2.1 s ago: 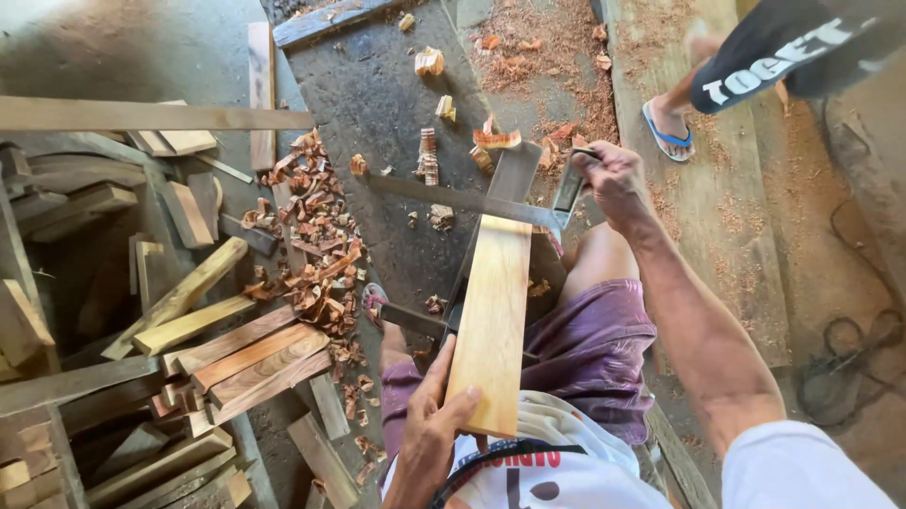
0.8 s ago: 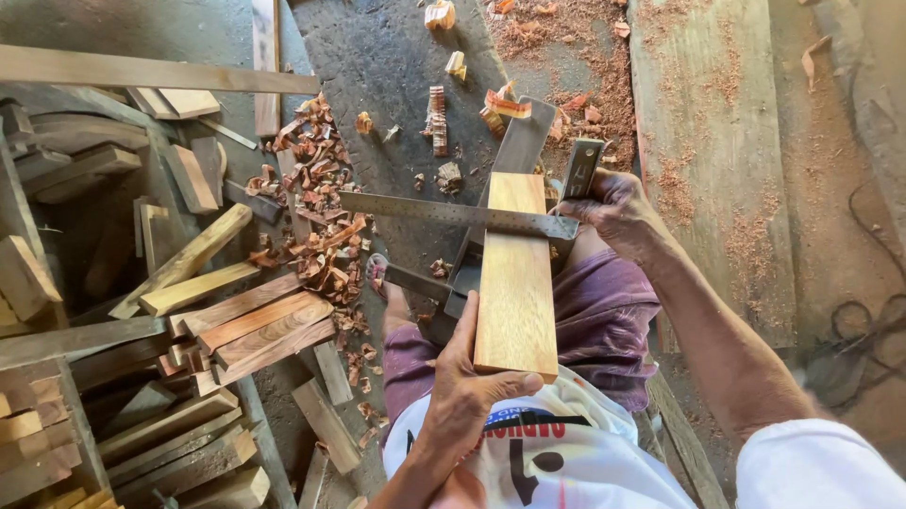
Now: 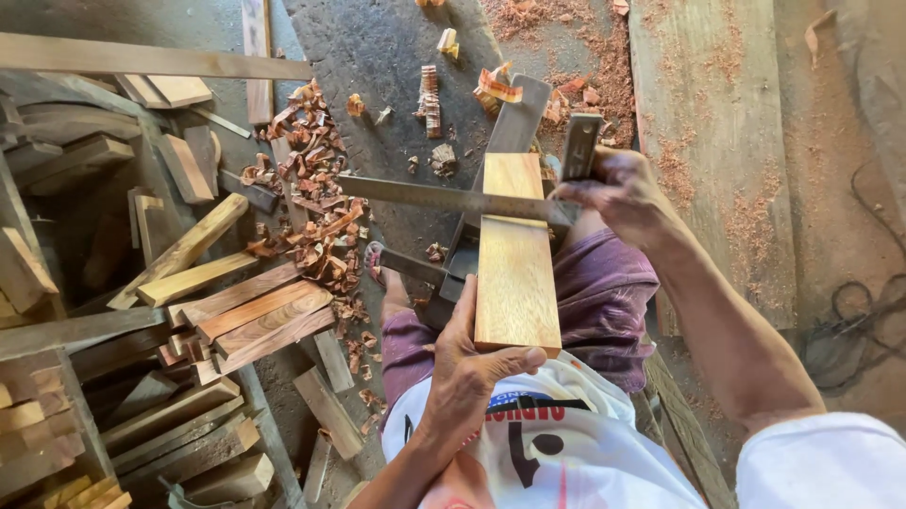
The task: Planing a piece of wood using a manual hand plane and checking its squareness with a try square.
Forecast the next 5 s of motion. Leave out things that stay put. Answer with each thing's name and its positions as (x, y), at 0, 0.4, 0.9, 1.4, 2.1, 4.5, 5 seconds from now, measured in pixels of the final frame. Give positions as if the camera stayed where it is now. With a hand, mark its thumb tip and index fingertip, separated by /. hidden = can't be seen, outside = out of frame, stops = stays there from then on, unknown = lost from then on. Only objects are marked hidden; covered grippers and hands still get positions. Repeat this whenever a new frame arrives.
short pale wooden board: (515, 250) (525, 265) (520, 234) (511, 206) (469, 199) (367, 33) (360, 34)
metal try square: (493, 204) (487, 269) (496, 281) (495, 304) (502, 144) outside outside
left hand: (543, 351)/(513, 280) (550, 357)/(523, 295) (554, 358)/(527, 295) (547, 342)/(536, 300) (470, 336)/(464, 277) (437, 130)/(394, 108) (443, 117)/(391, 101)
right hand: (563, 190)/(566, 178) (583, 261)/(579, 246) (593, 269)/(587, 251) (607, 299)/(600, 279) (616, 132)/(594, 134) unknown

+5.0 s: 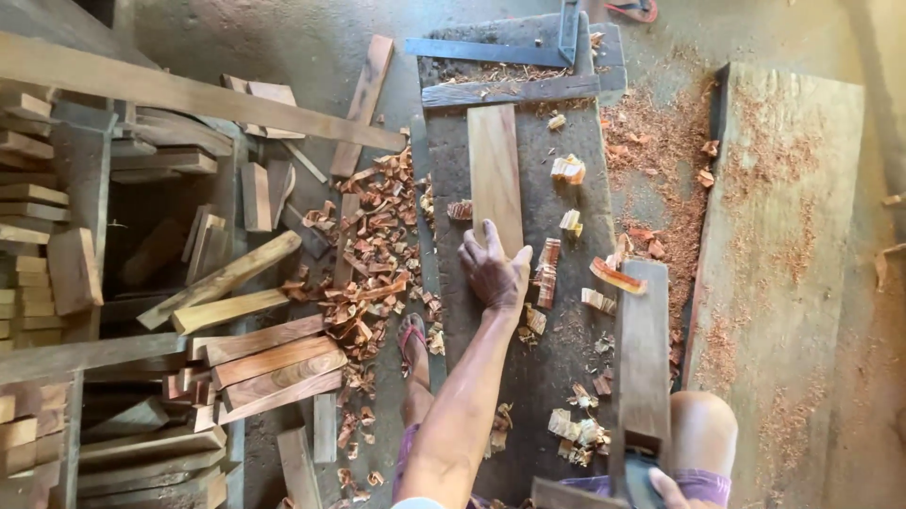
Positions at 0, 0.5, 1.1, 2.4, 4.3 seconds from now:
long wooden hand plane: hidden (707, 419) (473, 170) (463, 73) (588, 285)
left hand: (528, 250)/(485, 221) (523, 292)/(511, 259) (490, 243)/(475, 217) (457, 98)/(430, 80) (514, 298)/(462, 244)

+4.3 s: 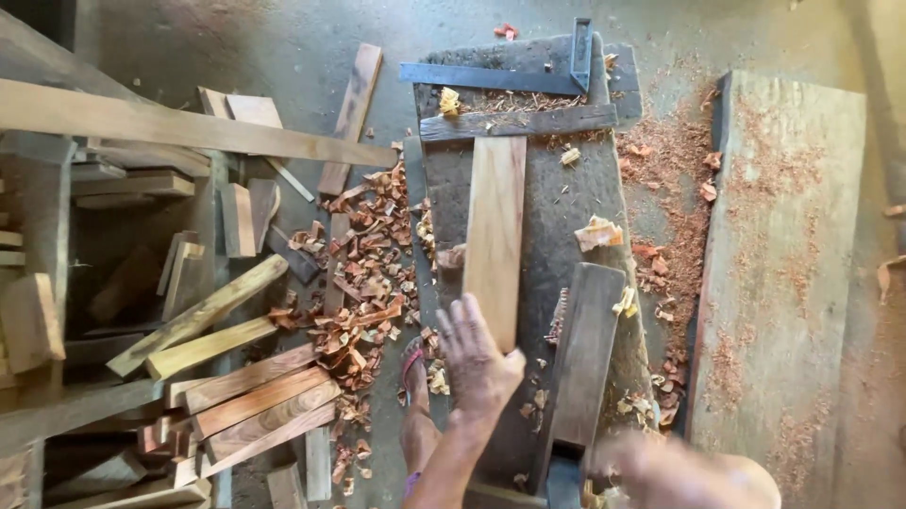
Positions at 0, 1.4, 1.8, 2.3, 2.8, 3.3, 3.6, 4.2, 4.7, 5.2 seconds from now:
short pale wooden board: (494, 240) outside outside outside outside outside outside outside outside (512, 302)
metal try square: (515, 81) (591, 349) (574, 349) (574, 348) (587, 395) (598, 455) (598, 459) outside outside (566, 165)
left hand: (518, 353)/(461, 297) outside/(509, 479) outside/(522, 492) outside outside outside outside outside outside (502, 388)/(474, 343)
right hand: (648, 383)/(643, 379) (637, 335)/(640, 326) (619, 328)/(620, 315) (615, 322)/(622, 307) (633, 356)/(637, 343) (644, 402)/(650, 385) (639, 406)/(645, 386) outside outside (633, 153)/(632, 152)

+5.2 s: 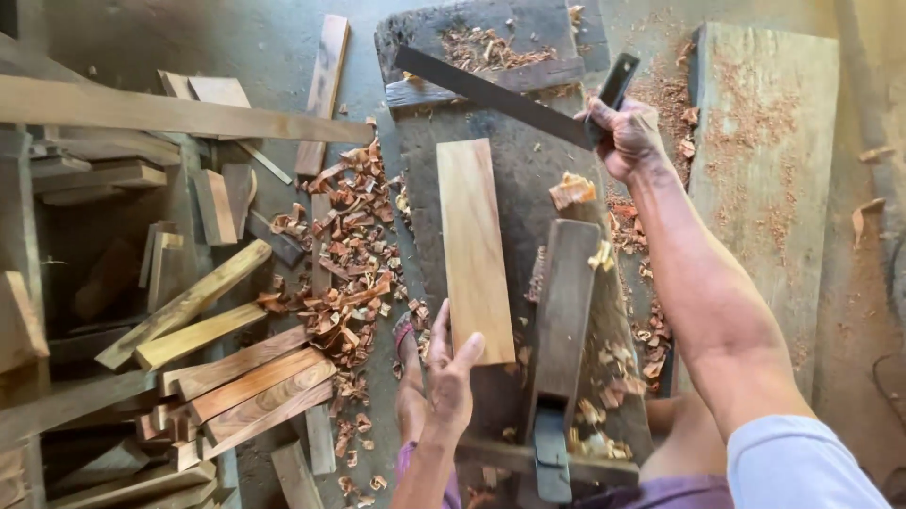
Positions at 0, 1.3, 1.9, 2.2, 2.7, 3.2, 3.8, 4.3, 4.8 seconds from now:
short pale wooden board: (474, 250) (444, 190) stops
metal try square: (524, 109) (481, 15) stops
long wooden hand plane: (559, 353) (567, 373) (466, 240) (447, 149) (424, 46) (442, 110) (423, 52) (434, 110) (448, 70)
left hand: (477, 343)/(449, 302) (543, 432)/(515, 442) (485, 311)/(467, 283) (464, 230)/(454, 213) (445, 69)/(427, 33) (461, 200)/(442, 170) (433, 112)/(418, 103) (452, 203)/(439, 177) (449, 88)/(442, 88)
right hand: (598, 97)/(597, 96) (563, 478)/(581, 412) (501, 356)/(510, 279) (481, 288)/(499, 207) (453, 139)/(463, 104) (472, 244)/(487, 175) (459, 167)/(465, 111) (468, 260)/(483, 183) (464, 146)/(477, 106)

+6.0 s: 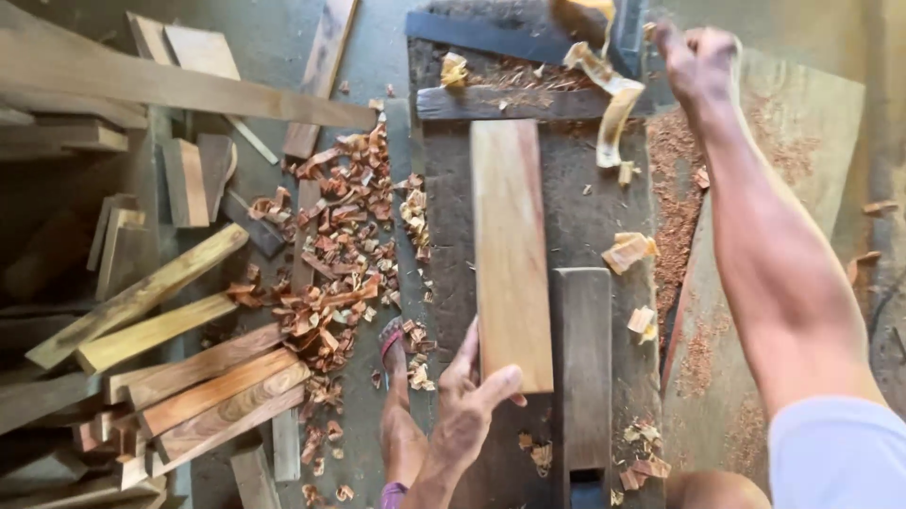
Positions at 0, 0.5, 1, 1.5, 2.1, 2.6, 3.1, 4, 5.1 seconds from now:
short pale wooden board: (511, 254) (568, 465) outside outside outside outside outside (513, 267) (532, 272)
metal try square: (531, 42) (770, 146) (723, 348) (572, 354) (576, 463) (591, 490) outside (565, 97) (538, 109)
long wooden hand plane: (586, 403) (586, 403) (586, 403) (586, 403) (586, 403) (586, 403) (586, 403) (586, 403) (576, 317)
left hand: (510, 371)/(478, 314) outside/(499, 488) outside outside outside outside outside (511, 401)/(501, 348) (559, 390)/(537, 334)
right hand: (666, 38)/(673, 76) (787, 203)/(764, 210) (753, 383)/(756, 377) (635, 342)/(634, 331) (642, 429)/(649, 421) (649, 434)/(653, 428) (668, 455)/(668, 449) (663, 129)/(651, 135) (564, 396)/(587, 339)

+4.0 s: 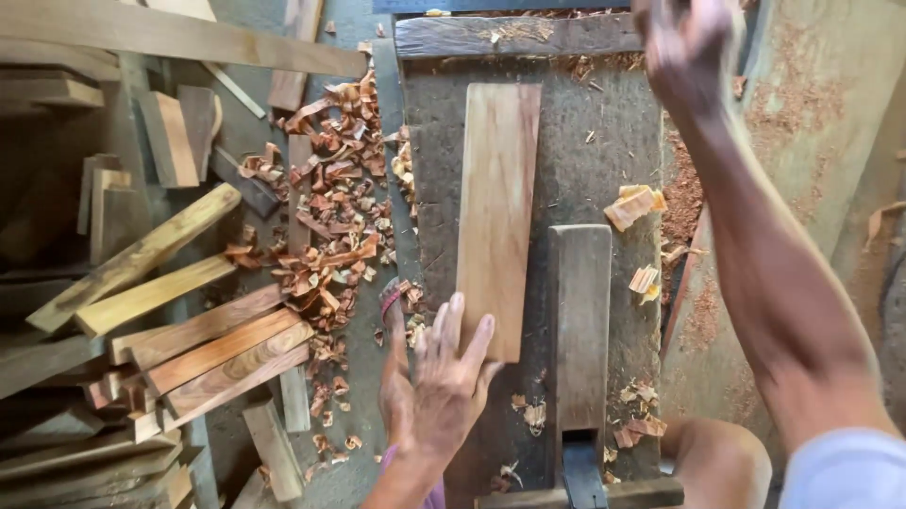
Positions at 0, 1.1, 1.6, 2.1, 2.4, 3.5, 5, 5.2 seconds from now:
short pale wooden board: (495, 221) (515, 226) (515, 226) (515, 226) (515, 226) (478, 328) outside outside
metal try square: (545, 3) (507, 12) (507, 12) (507, 12) (507, 12) hidden outside outside
long wooden hand plane: (580, 375) (566, 279) (557, 198) (540, 26) (552, 47) (639, 369) stops
left hand: (499, 365)/(488, 310) (547, 352)/(525, 294) (534, 283)/(518, 254) (517, 50)/(492, 37) (436, 73)/(422, 48) (449, 421)/(442, 387) outside/(551, 476) outside/(571, 497)
right hand: (667, 58)/(653, 66) (556, 358)/(580, 299) (527, 339)/(570, 250) (516, 100)/(555, 66) (520, 137)/(569, 117) unknown

